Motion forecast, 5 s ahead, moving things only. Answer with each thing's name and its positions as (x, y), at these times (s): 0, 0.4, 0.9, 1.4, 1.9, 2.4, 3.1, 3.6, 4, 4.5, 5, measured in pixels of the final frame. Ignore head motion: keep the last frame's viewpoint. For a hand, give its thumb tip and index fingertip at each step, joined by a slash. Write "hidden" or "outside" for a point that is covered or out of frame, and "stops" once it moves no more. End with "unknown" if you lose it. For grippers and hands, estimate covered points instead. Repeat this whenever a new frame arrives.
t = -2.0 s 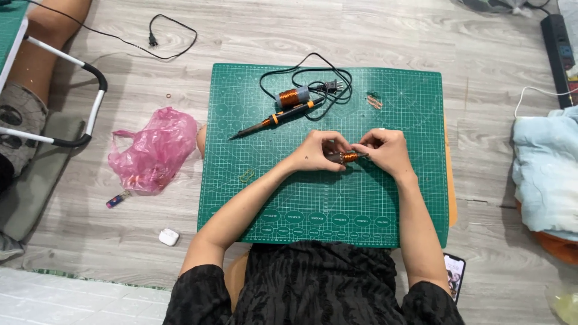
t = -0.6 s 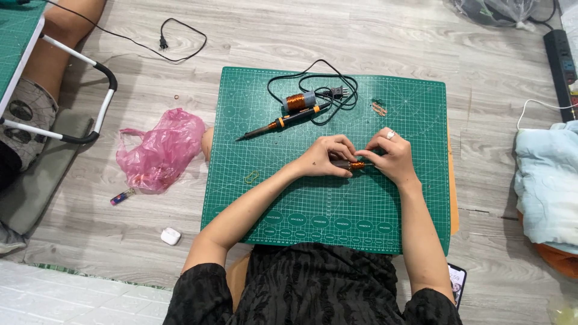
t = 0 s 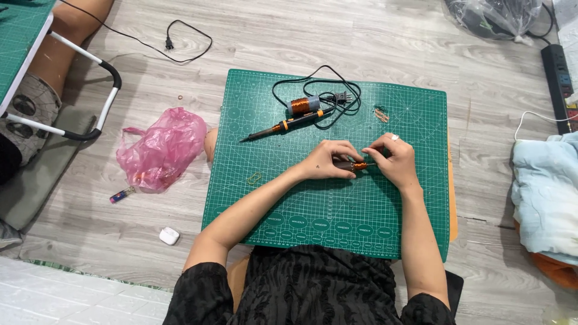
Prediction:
copper-wound motor armature: (346, 165) (344, 159) (338, 146) (341, 159) (342, 163) (343, 166) (339, 156) (334, 145) (334, 143) stops
left hand: (355, 177)/(361, 160) (355, 167)/(360, 153) (350, 149)/(351, 139) (353, 167)/(352, 152) (351, 172)/(352, 157) (348, 178)/(358, 143) (343, 143)/(352, 135) (346, 141)/(350, 133) (340, 132)/(347, 129) (339, 128)/(341, 128) (342, 130)/(342, 130)
right hand: (365, 146)/(371, 150) (365, 147)/(370, 151) (359, 155)/(355, 156) (363, 156)/(358, 154) (355, 158)/(362, 156) (354, 156)/(359, 156) (361, 149)/(363, 149) (354, 149)/(354, 148) (355, 152)/(353, 148) (354, 151)/(351, 143) (356, 150)/(351, 144)

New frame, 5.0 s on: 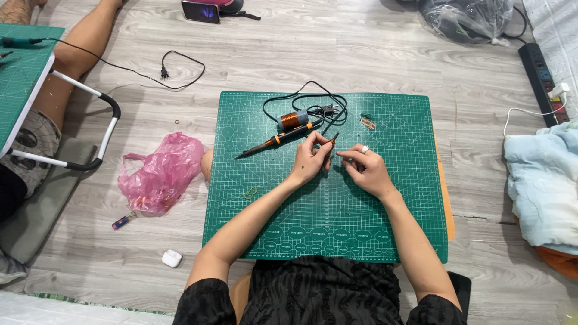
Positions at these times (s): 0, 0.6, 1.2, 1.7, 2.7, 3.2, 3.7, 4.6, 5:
copper-wound motor armature: (322, 153) (324, 155) (321, 154) (320, 154) (327, 166) (326, 170) (326, 172) (339, 160) (336, 158)
left hand: (329, 143)/(329, 144) (335, 144)/(340, 147) (331, 142)/(337, 147) (339, 154)/(334, 141) (343, 170)/(343, 158) (341, 176)/(344, 163) (339, 174)/(345, 164) (346, 169)/(352, 140) (344, 164)/(350, 140)
right hand: (345, 161)/(339, 156) (356, 156)/(337, 160) (351, 155)/(336, 162) (352, 156)/(343, 162) (343, 165)/(344, 168) (339, 174)/(334, 155) (333, 177)/(334, 167) (348, 157)/(352, 153) (343, 157)/(346, 155)

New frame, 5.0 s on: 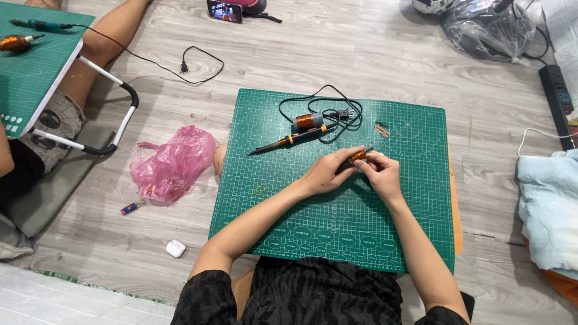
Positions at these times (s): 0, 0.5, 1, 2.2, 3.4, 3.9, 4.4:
copper-wound motor armature: (348, 162) (337, 153) (337, 154) (338, 157) stops
left hand: (355, 169)/(364, 146) (348, 154)/(350, 133) (347, 154)/(349, 134) (350, 159)/(352, 141) (349, 156)/(351, 146) (351, 157)/(352, 151) (351, 156)/(352, 156)
right hand: (355, 162)/(359, 160) (361, 160)/(358, 156) (360, 161)/(357, 154) (359, 160)/(354, 149) (359, 159)/(352, 152) (361, 160)/(352, 154) (360, 161)/(353, 158)

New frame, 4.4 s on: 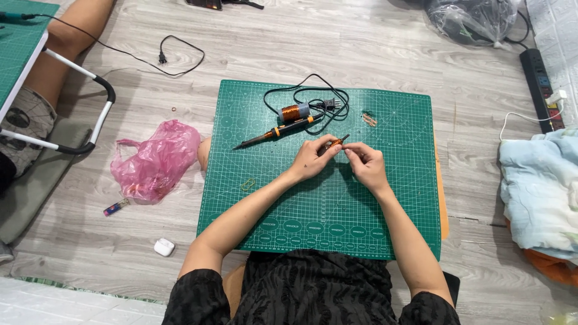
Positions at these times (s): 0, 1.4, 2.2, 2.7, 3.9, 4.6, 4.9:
copper-wound motor armature: (325, 151) (326, 164) (327, 162) (327, 164) (328, 163) (324, 158) (324, 156)
left hand: (339, 147)/(340, 146) (333, 176)/(327, 170) (332, 176)/(325, 168) (333, 178)/(326, 168) (330, 172)/(323, 163) (336, 169)/(335, 157) (337, 167)/(333, 155)
right hand: (348, 151)/(342, 149) (351, 163)/(344, 152) (348, 162)/(342, 152) (348, 164)/(341, 153) (346, 160)/(340, 152) stops

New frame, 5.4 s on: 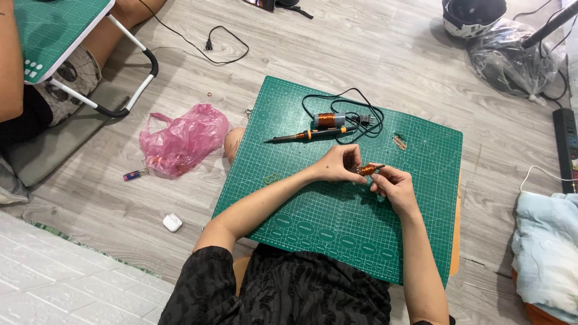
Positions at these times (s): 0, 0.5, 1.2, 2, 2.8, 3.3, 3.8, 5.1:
copper-wound motor armature: (353, 172) (358, 175) (354, 178) (349, 167) (352, 171) (350, 171) (349, 172) (345, 162)
left hand: (364, 182)/(359, 166) (364, 171)/(373, 154) (369, 164)/(380, 160) (366, 161)/(366, 165) (366, 164)/(364, 175) (364, 160)/(362, 172) (359, 150)/(361, 165) (346, 137)/(351, 145)
right hand: (373, 175)/(372, 162) (378, 172)/(377, 160) (372, 172)/(371, 163) (371, 173)/(370, 169) (372, 171)/(373, 171) (367, 175)/(371, 167) (351, 184)/(353, 186) (360, 176)/(372, 183)

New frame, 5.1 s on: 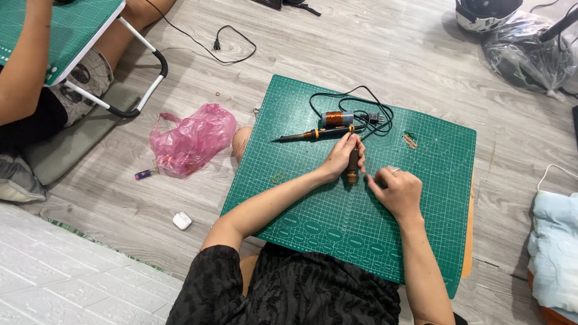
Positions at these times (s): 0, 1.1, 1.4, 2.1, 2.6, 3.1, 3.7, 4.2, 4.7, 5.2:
left hand: (354, 134)/(359, 142) (356, 136)/(361, 144) (356, 135)/(360, 142) (350, 136)/(355, 147) (352, 134)/(356, 141) (348, 127)/(355, 133) stops
right hand: (368, 174)/(380, 180) (394, 161)/(389, 161) (388, 166)/(384, 167) (350, 185)/(349, 178) (350, 178)/(350, 175) (352, 170)/(354, 170) (355, 177)/(355, 181) (388, 163)/(389, 165) (379, 166)/(384, 184) (365, 169)/(361, 167)

